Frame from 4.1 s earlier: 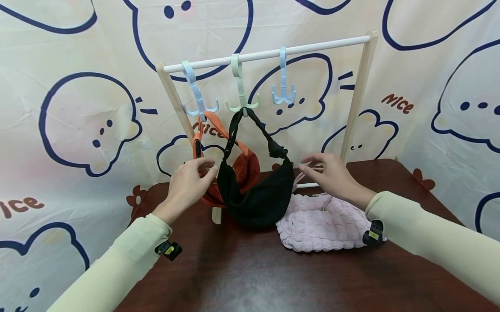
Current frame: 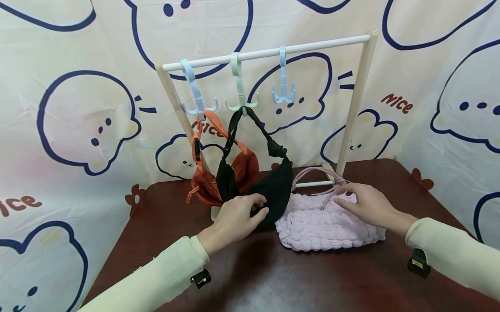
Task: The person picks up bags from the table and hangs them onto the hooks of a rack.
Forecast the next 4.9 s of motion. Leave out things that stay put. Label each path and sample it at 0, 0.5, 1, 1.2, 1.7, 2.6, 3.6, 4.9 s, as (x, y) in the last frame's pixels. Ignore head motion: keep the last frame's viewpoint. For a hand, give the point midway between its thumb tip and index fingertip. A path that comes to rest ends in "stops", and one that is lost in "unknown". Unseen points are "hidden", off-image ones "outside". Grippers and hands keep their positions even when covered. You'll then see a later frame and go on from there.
pink quilted handbag: (327, 224) (327, 224) (327, 224) (327, 224) (327, 224) (327, 224) (329, 222) (334, 244)
left hand: (262, 205) (277, 202) (286, 211) (285, 212) (278, 205) (281, 197) (287, 192) (284, 204)
right hand: (331, 198) (332, 193) (334, 193) (335, 193) (335, 190) (335, 185) (335, 185) (340, 197)

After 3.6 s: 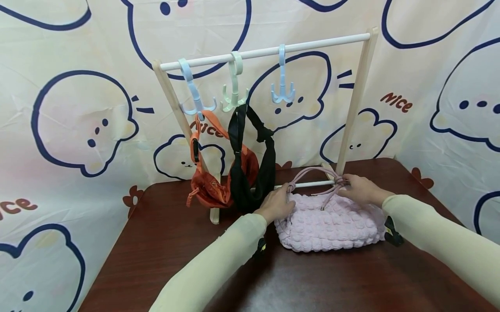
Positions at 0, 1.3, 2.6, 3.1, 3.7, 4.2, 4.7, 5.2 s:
pink quilted handbag: (330, 223) (335, 245) (326, 272) stops
left hand: (286, 192) (284, 204) (270, 232) stops
right hand: (335, 184) (340, 197) (331, 225) (329, 229) stops

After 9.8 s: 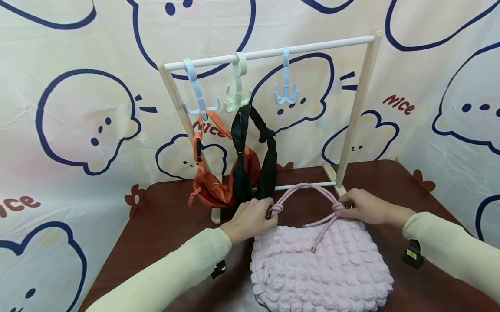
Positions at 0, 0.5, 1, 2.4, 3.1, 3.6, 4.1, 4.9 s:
pink quilted handbag: (320, 265) (319, 262) (317, 255) (317, 242) (314, 233) (314, 226) (313, 220) (309, 210)
left hand: (267, 216) (267, 210) (266, 205) (268, 197) (265, 191) (265, 187) (265, 183) (264, 178)
right hand: (329, 214) (330, 210) (329, 202) (332, 189) (331, 182) (331, 176) (333, 173) (330, 167)

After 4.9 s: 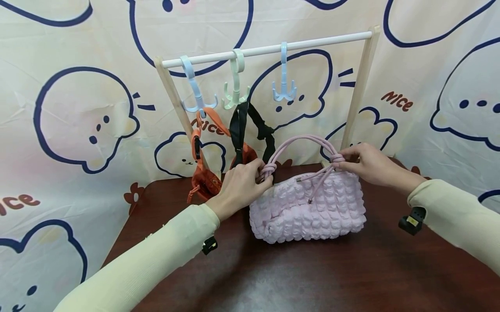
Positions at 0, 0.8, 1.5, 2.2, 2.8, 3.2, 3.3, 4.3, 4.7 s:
pink quilted handbag: (307, 207) (305, 198) (303, 193) (305, 188) (306, 184) (306, 181) (306, 181) (305, 174) (304, 172)
left hand: (263, 176) (263, 169) (262, 161) (261, 154) (262, 150) (262, 145) (263, 145) (262, 135) (263, 133)
right hand: (328, 164) (329, 159) (328, 151) (330, 145) (330, 138) (331, 133) (331, 133) (330, 123) (329, 120)

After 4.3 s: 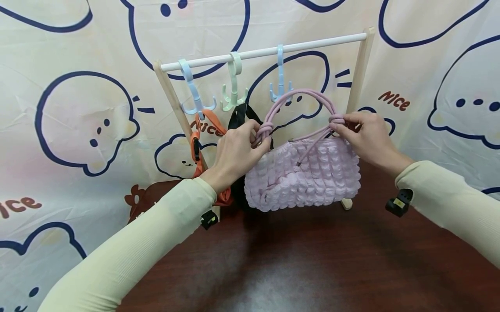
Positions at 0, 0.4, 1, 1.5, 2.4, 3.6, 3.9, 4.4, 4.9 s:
left hand: (260, 136) (260, 134) (261, 128) (260, 125) (260, 127) (261, 132) (260, 134) (261, 137) (260, 140)
right hand: (327, 123) (326, 120) (323, 115) (321, 115) (318, 120) (317, 127) (317, 129) (316, 131) (315, 133)

